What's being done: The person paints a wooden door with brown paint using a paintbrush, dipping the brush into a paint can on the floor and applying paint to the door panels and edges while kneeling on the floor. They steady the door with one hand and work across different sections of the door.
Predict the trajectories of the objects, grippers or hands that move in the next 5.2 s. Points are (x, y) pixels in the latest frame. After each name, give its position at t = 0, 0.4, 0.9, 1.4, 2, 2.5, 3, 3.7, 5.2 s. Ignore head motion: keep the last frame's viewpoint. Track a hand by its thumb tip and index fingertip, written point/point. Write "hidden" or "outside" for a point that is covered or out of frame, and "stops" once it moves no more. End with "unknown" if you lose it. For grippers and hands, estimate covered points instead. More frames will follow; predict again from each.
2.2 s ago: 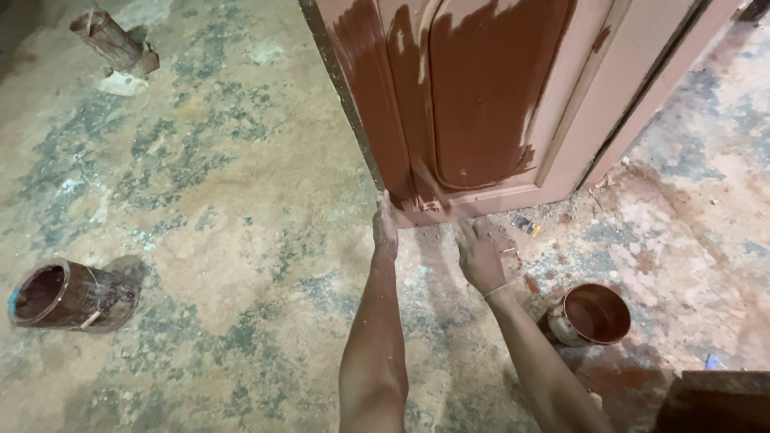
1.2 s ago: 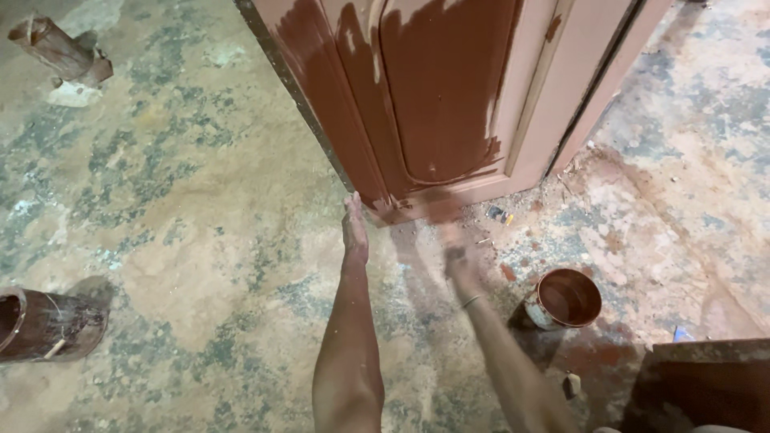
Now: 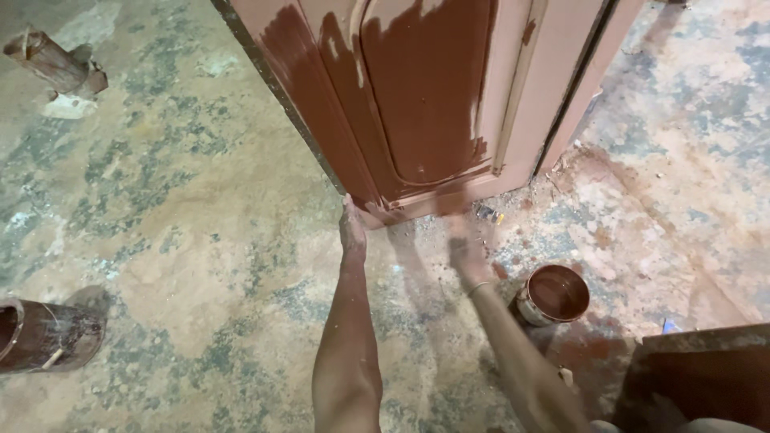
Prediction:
wide paintbrush: (454, 207) (477, 206) (406, 232) (538, 194) (395, 212) (402, 234) (396, 188) (380, 209) (382, 229)
left hand: (341, 180)/(349, 176) (343, 182)/(349, 176) (342, 179)/(350, 175) (341, 181)/(348, 176) (339, 182)/(349, 177) (342, 183)/(354, 181) (340, 188)/(349, 184) (329, 188)/(339, 183) (319, 192)/(329, 188)
right hand: (452, 214)/(455, 209) (473, 208)/(468, 215) (413, 235)/(403, 222) (521, 195)/(540, 191) (400, 245)/(408, 226) (412, 254)/(408, 232) (402, 227)/(407, 200) (397, 239)/(390, 210) (375, 247)/(376, 219)

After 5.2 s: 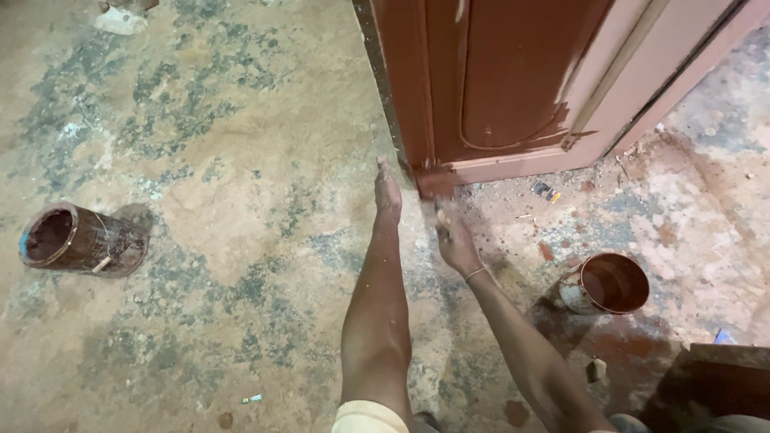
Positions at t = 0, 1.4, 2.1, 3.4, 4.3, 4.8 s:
wide paintbrush: (437, 190) (419, 202) (484, 183) (511, 197) (522, 198) (409, 220)
left hand: (376, 142)/(384, 138) (373, 142)/(389, 145) (373, 141)/(377, 147) (375, 147)/(378, 149) (378, 148)/(381, 153) (377, 151)/(383, 159)
right hand: (427, 207)/(432, 178) (418, 209)/(416, 210) (476, 193)/(488, 183) (511, 186)/(506, 191) (519, 187)/(510, 201) (410, 215)/(409, 231)

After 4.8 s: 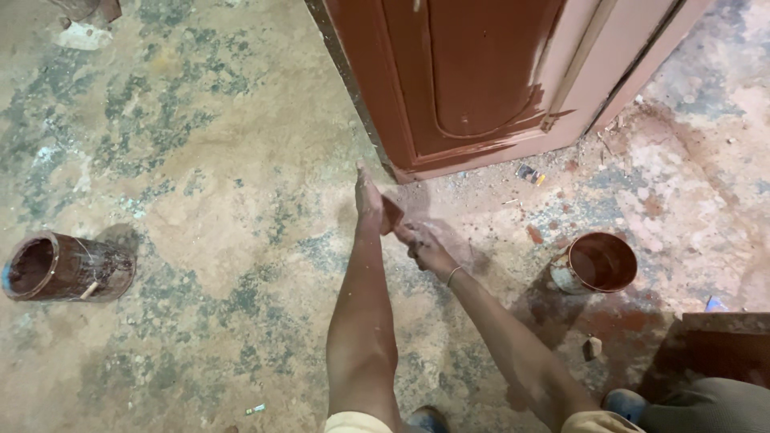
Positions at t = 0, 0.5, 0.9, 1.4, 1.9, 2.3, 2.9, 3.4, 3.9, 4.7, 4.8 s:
wide paintbrush: (392, 218) (542, 182) (392, 216) (511, 181) (441, 193) (492, 180) (506, 183) (404, 205) (518, 173) (406, 161) (406, 168)
right hand: (392, 212)/(394, 228) (530, 171)/(535, 173) (399, 218)/(392, 220) (506, 169)/(497, 185) (438, 187)/(433, 192) (490, 169)/(484, 180) (506, 173)/(503, 180) (406, 215)/(414, 196) (503, 189)/(534, 170) (416, 197)/(417, 167) (417, 204)/(417, 175)

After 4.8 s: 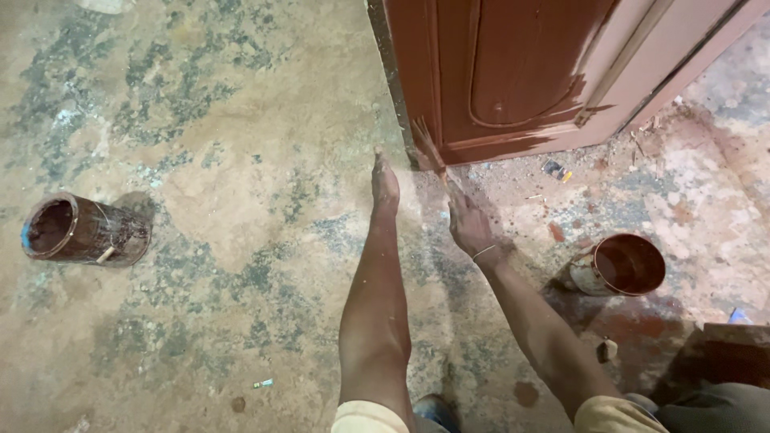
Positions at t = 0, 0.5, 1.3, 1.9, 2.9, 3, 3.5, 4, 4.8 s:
wide paintbrush: (433, 154) (439, 183) (443, 189) (443, 142) (443, 128) (435, 119) (457, 175) (595, 137) (666, 248)
left hand: (375, 131)/(379, 133) (378, 132)/(382, 138) (380, 134)/(384, 139) (381, 133)/(385, 136) (381, 133)/(386, 141) (384, 131)/(388, 138) (388, 122)/(396, 121) (473, 120)/(458, 132) (587, 255)/(580, 243)
right hand: (441, 192)/(443, 163) (446, 201)/(444, 180) (442, 214)/(438, 186) (445, 192)/(450, 165) (439, 185)/(449, 149) (435, 177)/(443, 141) (462, 194)/(472, 160) (569, 170)/(578, 157) (704, 227)/(704, 239)

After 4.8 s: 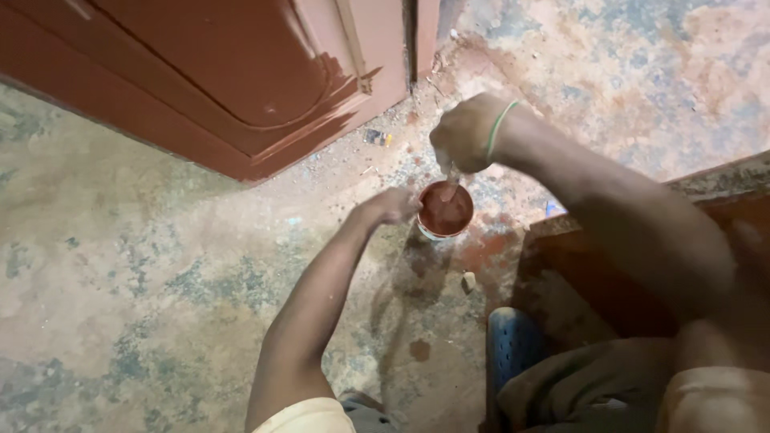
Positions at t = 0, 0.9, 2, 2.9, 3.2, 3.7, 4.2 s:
wide paintbrush: (450, 188) (368, 202) (202, 249) (192, 249) (204, 252) (187, 253) (200, 249)
small white can of brown paint: (444, 210) (365, 202) (213, 251) (181, 262) stops
left hand: (423, 205)/(418, 195) (350, 196)/(353, 190) (193, 254)/(190, 240) (141, 272)/(138, 270) (127, 269)/(122, 271) (101, 270)/(96, 270) (94, 270)/(87, 272)
right hand: (468, 159)/(474, 168) (380, 206)/(380, 199) (245, 238)/(222, 237) (238, 242)/(211, 236) (250, 245)/(222, 239) (215, 247)/(199, 235) (233, 249)/(219, 249)

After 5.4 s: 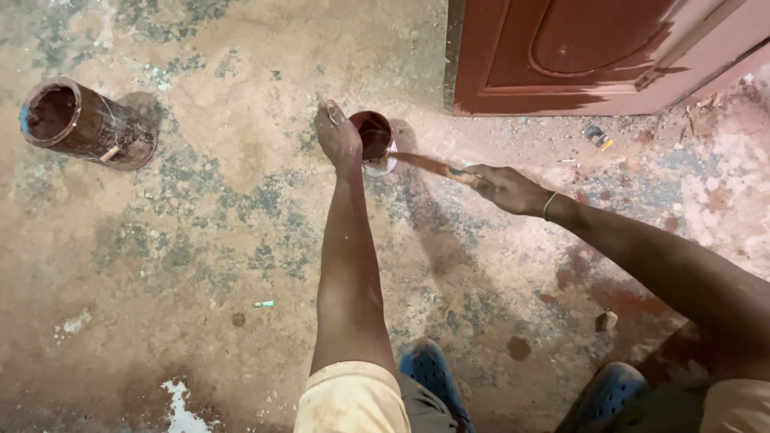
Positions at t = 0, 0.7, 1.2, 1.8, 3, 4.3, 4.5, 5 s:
wide paintbrush: (433, 166) (471, 148) (651, 100) outside outside (659, 99) (632, 127) outside
left hand: (325, 85)/(316, 88) (384, 80)/(365, 73) (534, 60)/(506, 17) (730, 18)/outside (671, 34)/outside (632, 71)/outside (623, 67)/outside (634, 38)/outside
right hand: (460, 181)/(452, 170) (511, 160)/(498, 169) (683, 171)/(677, 150) outside outside (648, 157)/(654, 121) (631, 170)/(633, 134) outside

